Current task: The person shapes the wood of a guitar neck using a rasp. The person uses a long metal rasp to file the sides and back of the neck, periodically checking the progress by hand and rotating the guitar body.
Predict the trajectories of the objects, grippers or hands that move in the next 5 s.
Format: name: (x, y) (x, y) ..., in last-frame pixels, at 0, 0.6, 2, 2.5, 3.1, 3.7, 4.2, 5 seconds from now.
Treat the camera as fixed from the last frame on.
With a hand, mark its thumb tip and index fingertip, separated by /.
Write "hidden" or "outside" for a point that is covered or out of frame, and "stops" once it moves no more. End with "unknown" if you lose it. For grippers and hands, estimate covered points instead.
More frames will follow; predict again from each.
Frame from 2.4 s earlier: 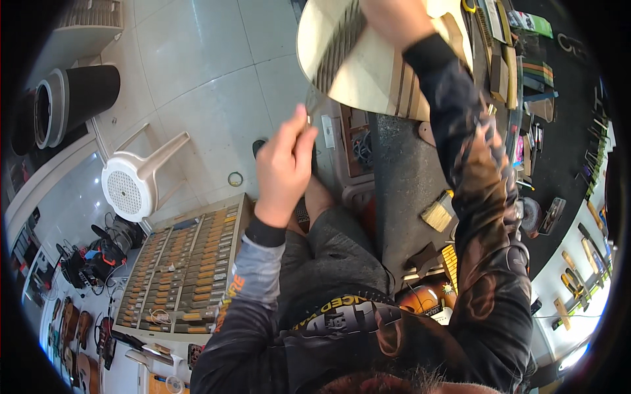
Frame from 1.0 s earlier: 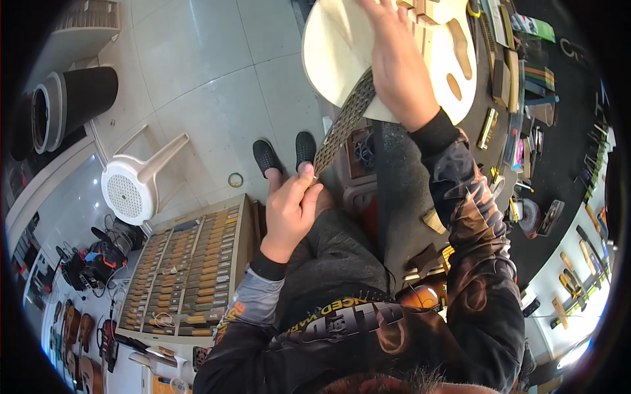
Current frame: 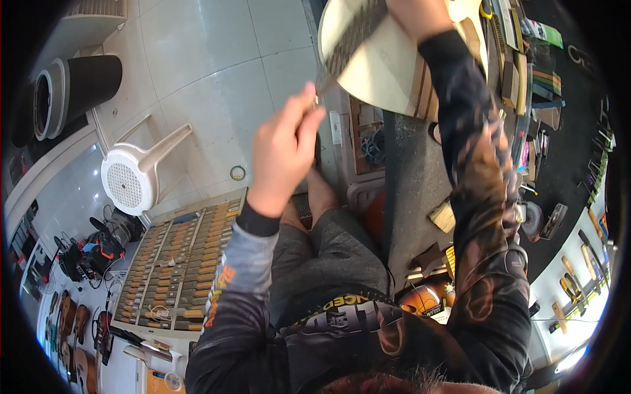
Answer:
long metal rasp with red handle: (343, 51) (344, 82) (338, 88) (347, 47) (335, 82) (341, 81) (352, 49) (151, 39)
left hand: (313, 121)/(308, 100) (320, 146)/(311, 123) (307, 152)/(303, 131) (313, 118)/(309, 95) (307, 145)/(302, 121) (313, 149)/(308, 126) (328, 122)/(320, 97) (166, 120)/(156, 99)
right hand: outside outside (401, 2)/outside outside outside outside outside (397, 62)/(413, 26)

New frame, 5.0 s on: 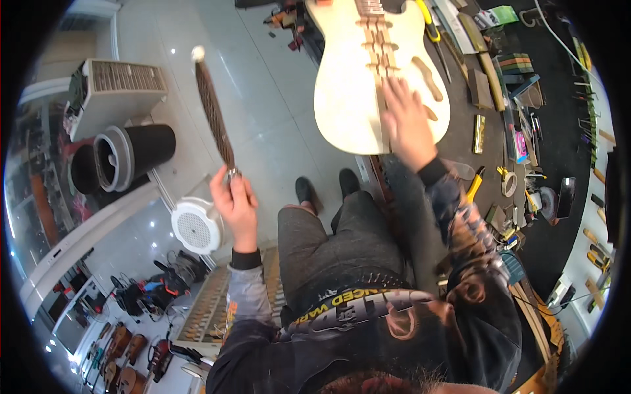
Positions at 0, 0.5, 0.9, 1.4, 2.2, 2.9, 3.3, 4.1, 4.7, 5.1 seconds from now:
long metal rasp with red handle: (218, 128) (215, 89) (323, 113) (342, 114) (326, 116) (309, 139) (310, 137) (309, 131) (312, 109) (308, 118)
left hand: (238, 178)/(229, 166) (204, 143)/(203, 126) (273, 149)/(280, 130) (303, 149)/(312, 129) (292, 155)/(300, 136) (280, 168)/(288, 151) (283, 170)/(288, 151) (281, 169)/(286, 148) (285, 147)/(291, 130) (279, 154)/(287, 136)
right hand: (381, 113)/(383, 83) (331, 111)/(341, 84) (367, 135)/(366, 113) (394, 74)/(402, 52) (377, 74)/(384, 46) (360, 91)/(366, 60) (359, 89)/(364, 57) (358, 82)/(362, 51) (364, 64)/(366, 31) (358, 75)/(360, 41)

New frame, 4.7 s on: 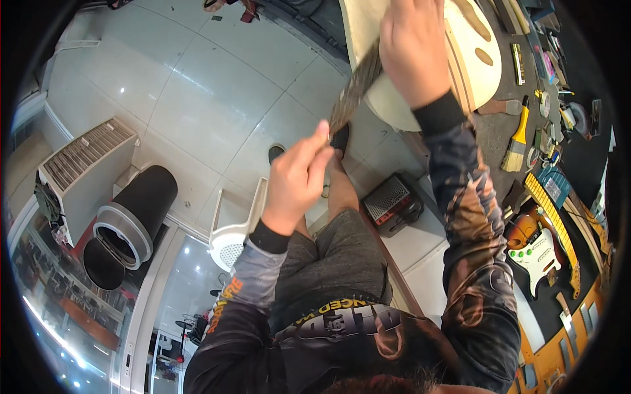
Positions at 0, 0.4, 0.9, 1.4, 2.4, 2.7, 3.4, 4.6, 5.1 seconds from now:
long metal rasp with red handle: (353, 93) (351, 106) (366, 126) (383, 100) (378, 141) (390, 118) (405, 96) (397, 97) (360, 84)
left hand: (325, 149)/(324, 125) (320, 160)/(322, 136) (334, 174)/(336, 149) (347, 162)/(349, 135) (349, 177)/(350, 156) (352, 164)/(356, 143) (374, 147)/(377, 121) (367, 161)/(370, 140) (341, 158)/(330, 136)
right hand: (406, 13)/outside (402, 30)/outside (416, 49)/(412, 4) (437, 36)/outside (428, 64)/(430, 24) (435, 47)/(432, 7) (457, 19)/outside unknown

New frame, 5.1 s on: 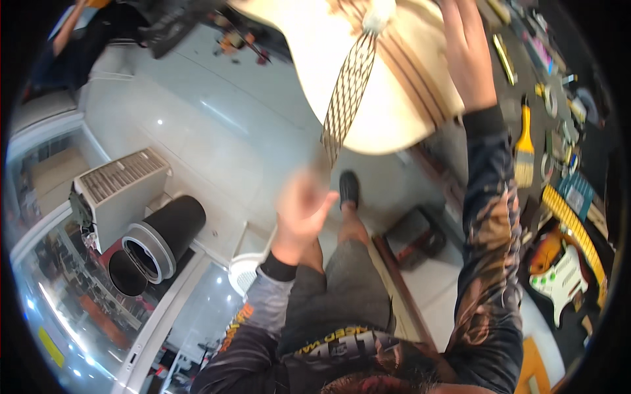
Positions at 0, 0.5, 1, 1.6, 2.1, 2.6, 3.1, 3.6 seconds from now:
long metal rasp with red handle: (341, 113) (301, 78) (258, 81) (344, 138) (354, 137) (349, 173) (345, 181) (337, 137)
left hand: (328, 186)/(316, 165) (340, 142)/(321, 124) (322, 137)/(301, 123) (331, 193)/(324, 172) (336, 197)/(331, 178) (335, 214)/(329, 196) (326, 217)/(323, 199) (323, 198)/(320, 180)
right hand: (441, 11)/outside (457, 41)/(461, 26) (453, 52)/(460, 37) (369, 53)/(375, 16) (376, 63)/(374, 26) (374, 91)/(372, 52) (370, 96)/(367, 54) (359, 61)/(354, 20)

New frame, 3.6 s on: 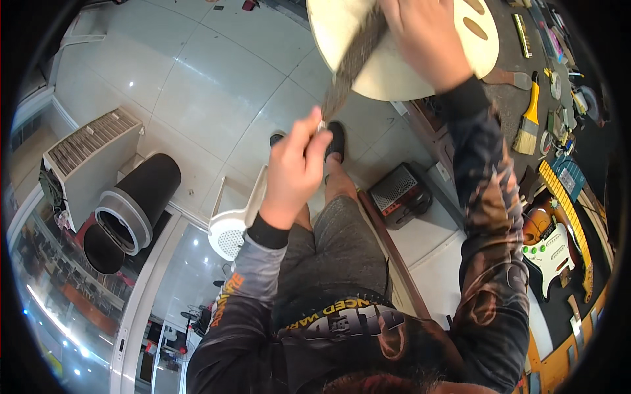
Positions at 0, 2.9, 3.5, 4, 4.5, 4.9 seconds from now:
long metal rasp with red handle: (350, 67) outside stops
yellow-handled paintbrush: (530, 117) (530, 117) (530, 117) (530, 117) (523, 123) (445, 44)
right hand: outside (319, 324)/(322, 314) (429, 389)/(440, 385) unknown

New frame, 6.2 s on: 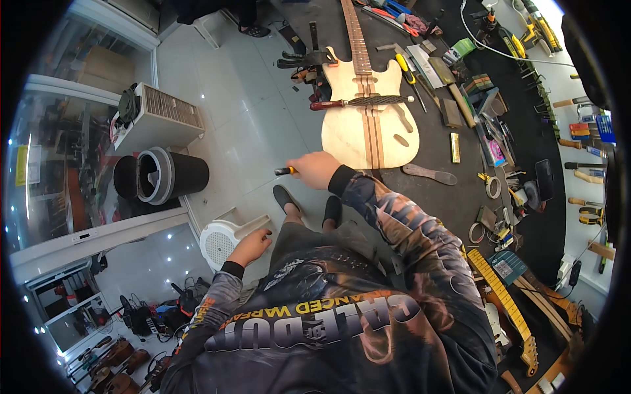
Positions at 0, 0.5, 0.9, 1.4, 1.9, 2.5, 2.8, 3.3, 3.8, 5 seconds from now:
yellow-handled paintbrush: (306, 168) (314, 136) (311, 143) (304, 182) (298, 146) (299, 160) (308, 150) (315, 161) (317, 155) (308, 152)
right hand: (303, 171)/(298, 168) (302, 150)/(299, 145) (297, 149)/(297, 143) (301, 189)/(297, 186) (291, 164)/(292, 163) (293, 170)/(294, 167) (298, 165)/(298, 160) (309, 176)/(311, 169) (303, 182)/(302, 171) (299, 160)/(295, 158)

